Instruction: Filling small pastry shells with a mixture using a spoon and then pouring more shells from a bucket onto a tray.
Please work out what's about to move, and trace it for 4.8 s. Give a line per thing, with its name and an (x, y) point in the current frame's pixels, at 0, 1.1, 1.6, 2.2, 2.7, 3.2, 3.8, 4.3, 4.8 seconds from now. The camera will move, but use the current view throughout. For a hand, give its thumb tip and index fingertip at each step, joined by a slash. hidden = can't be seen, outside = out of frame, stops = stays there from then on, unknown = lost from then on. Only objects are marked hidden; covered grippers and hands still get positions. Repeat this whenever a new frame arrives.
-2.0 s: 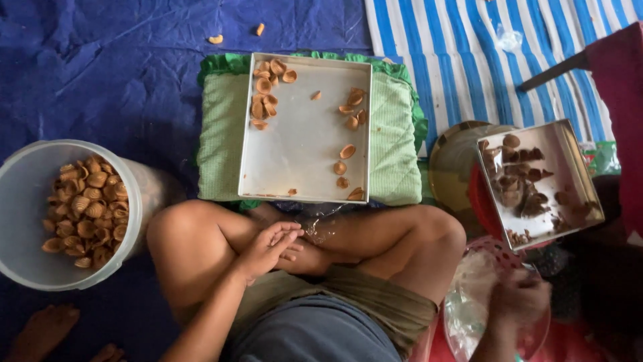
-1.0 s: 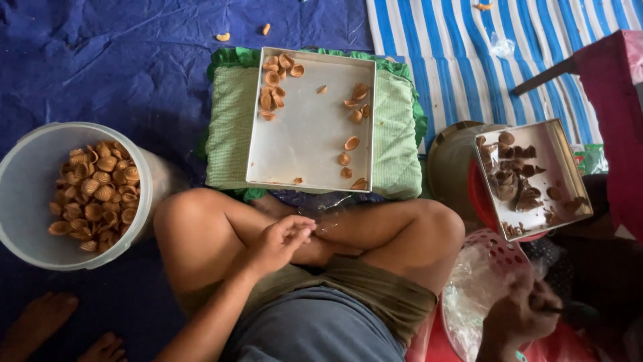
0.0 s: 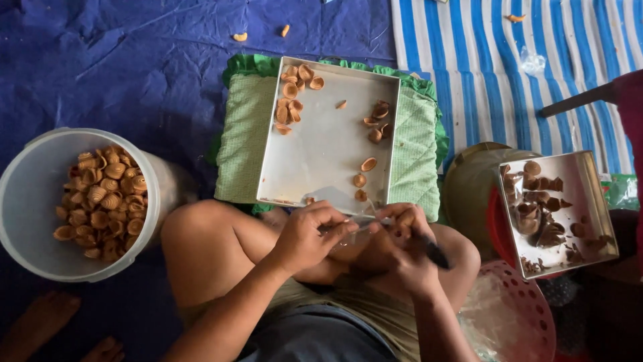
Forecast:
dark metal spoon: (430, 248) (415, 189) (418, 201) (430, 226) (431, 301) (450, 203) (418, 196) (351, 216) (314, 166)
small clear plastic bag: (347, 213) (337, 203) (334, 202) (354, 222) (372, 221) (365, 227) (359, 218) (332, 216) (278, 193)
left hand: (355, 229)/(348, 226) (336, 225)/(346, 218) (318, 249)/(307, 224) (359, 308)/(352, 334) (375, 233)/(373, 202) (370, 226)/(369, 206) (363, 218)/(366, 206) (333, 204)/(335, 213) (249, 183)/(258, 192)
right hand: (375, 228)/(404, 241) (372, 222)/(394, 221) (365, 231)/(393, 228) (385, 232)/(400, 236) (397, 228)/(424, 273) (388, 228)/(422, 237) (367, 227)/(400, 224) (325, 221)/(363, 206) (334, 170)/(339, 175)

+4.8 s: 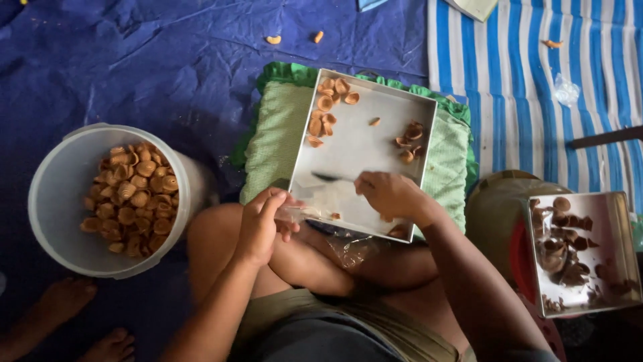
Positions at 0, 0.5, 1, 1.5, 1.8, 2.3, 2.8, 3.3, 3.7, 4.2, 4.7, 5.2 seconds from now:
dark metal spoon: (342, 179) (352, 117) (363, 125) (403, 183) (389, 196) (382, 187) (401, 119) (342, 145) (324, 202) (342, 201) (361, 200) (385, 189)
small clear plastic bag: (309, 205) (293, 206) (303, 194) (333, 187) (346, 196) (340, 189) (314, 190) (275, 203) (274, 203) (273, 206) (322, 204) (346, 200)
left hand: (282, 193)/(289, 203) (270, 198)/(278, 204) (279, 179)/(287, 187) (318, 166)/(324, 175) (343, 173)/(347, 184) (330, 167)/(341, 178) (299, 173)/(314, 180) (260, 189)/(278, 192) (259, 188)/(278, 191) (258, 188)/(275, 192) (310, 184)/(328, 190) (325, 182)/(348, 184)
right hand: (362, 185)/(365, 189) (351, 119)/(359, 125) (372, 136)/(378, 136) (419, 188)/(426, 191) (409, 205)/(413, 196) (404, 190)/(404, 196) (416, 133)/(411, 127) (359, 155)/(349, 147) (345, 206)/(335, 201) (365, 205)/(350, 199) (386, 203)/(381, 196) (418, 189)/(409, 180)

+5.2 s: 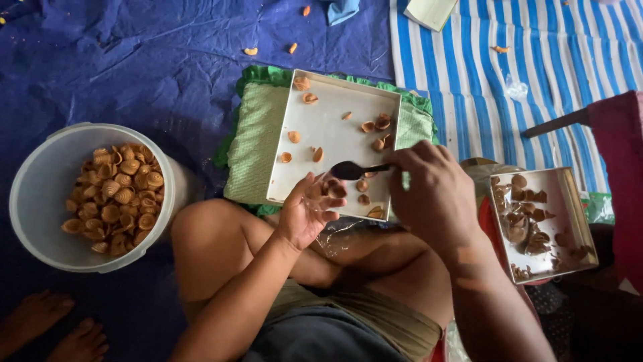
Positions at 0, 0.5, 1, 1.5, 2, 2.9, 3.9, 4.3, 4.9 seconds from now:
dark metal spoon: (366, 170) (343, 182) (353, 177) (352, 170) (371, 208) (348, 176) (381, 207) (367, 204) (339, 179)
small clear plastic bag: (331, 188) (337, 195) (338, 194) (332, 201) (295, 194) (326, 186) (290, 193) (295, 196) (312, 190)
left hand: (310, 172)/(332, 173) (317, 174)/(334, 185) (316, 168)/(339, 183) (325, 183)/(327, 182) (282, 182)/(290, 178) (302, 171)/(319, 172) (271, 181)/(288, 175) (280, 181)/(294, 176) (295, 172)/(312, 172)
right hand: (395, 168)/(387, 160) (350, 194)/(353, 177) (355, 194)/(351, 202) (348, 191)/(357, 184) (392, 208)/(389, 205) (373, 193)/(370, 185) (403, 215)/(397, 207) (388, 211)/(382, 206) (371, 199)/(354, 181)

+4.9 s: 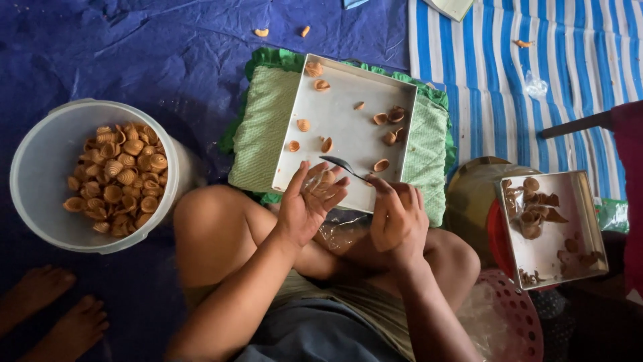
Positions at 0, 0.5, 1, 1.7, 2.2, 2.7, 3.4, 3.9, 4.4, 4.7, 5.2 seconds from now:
dark metal spoon: (352, 172) (361, 170) (341, 158) (314, 178) (335, 167) (339, 157) (337, 181) (333, 187) (358, 187) (365, 193) (424, 246)
small clear plastic bag: (320, 182) (312, 179) (269, 178) (260, 175) (271, 178) (313, 170) (332, 187) (335, 181) (346, 199) (346, 205) (392, 247)
left hand: (304, 163)/(321, 163) (296, 167)/(307, 162) (241, 159)/(266, 154) (234, 156)/(258, 154) (253, 159)/(267, 160) (291, 153)/(307, 157) (315, 165)/(328, 167) (322, 167)/(327, 172) (335, 182)/(334, 177) (357, 204)/(324, 170) (377, 231)/(367, 204)
right hand: (384, 194)/(367, 175) (375, 184)/(375, 176) (357, 170)/(352, 162) (329, 180)/(327, 177) (354, 177)/(347, 170) (366, 171)/(355, 161) (346, 184)/(350, 174) (344, 182)/(353, 177) (354, 194)/(355, 191) (364, 203)/(368, 208) (423, 258)/(424, 260)

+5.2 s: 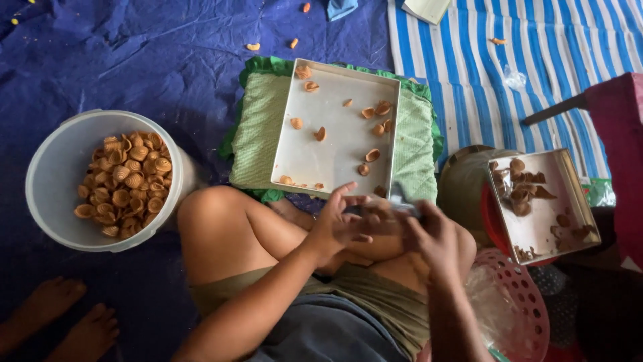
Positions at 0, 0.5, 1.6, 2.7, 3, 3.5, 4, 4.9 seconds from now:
dark metal spoon: (404, 208) (543, 277) (592, 245) (440, 191) (460, 195) (440, 196) (361, 222) (312, 166)
translucent plastic bucket of pastry shells: (111, 180) (111, 180) (111, 180) (111, 180) (111, 180) (106, 184) (106, 189) (138, 123)
left hand: (361, 201)/(353, 182) (368, 241)/(365, 217) (340, 236)/(341, 227) (167, 192)/(134, 158) (157, 209)/(115, 186) (141, 213)/(132, 208) (55, 216)/(49, 219) (55, 131)/(36, 136)
right hand: (404, 219)/(405, 221) (545, 291)/(557, 297) (577, 255)/(580, 261) (442, 206)/(451, 198) (459, 210)/(463, 205) (445, 209)/(448, 203) (368, 233)/(370, 230) (320, 184)/(325, 186)

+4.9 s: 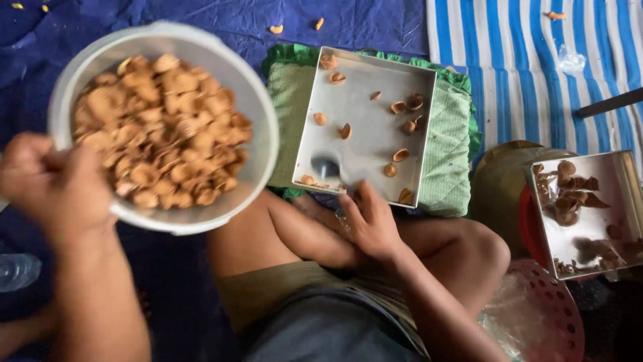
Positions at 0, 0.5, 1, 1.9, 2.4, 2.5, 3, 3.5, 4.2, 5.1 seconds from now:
dark metal spoon: (337, 178) (350, 138) (345, 151) (357, 151) (360, 155) (363, 155) (367, 160) (352, 161) (352, 142) (334, 157)
translucent plastic bucket of pastry shells: (164, 129) (270, 70) (251, 83) (254, 88) (269, 80) (273, 79) (274, 85) (278, 72) (265, 69) (250, 72)
left hand: (80, 151)/(63, 158) (223, 87)/(214, 106) (297, 86)/(275, 120) (344, 81)/(321, 109) (370, 95)/(343, 120) (370, 94)/(343, 120) (369, 91)/(342, 120) (374, 81)/(349, 109) (342, 96)/(331, 105) (336, 103)/(329, 120)
right hand: (345, 199)/(351, 199) (340, 161)/(336, 158) (334, 164)/(335, 181) (346, 156)/(350, 177) (348, 164)/(348, 182) (349, 165)/(348, 182) (355, 165)/(350, 180) (353, 150)/(347, 165) (339, 149)/(339, 168) (324, 153)/(324, 171)

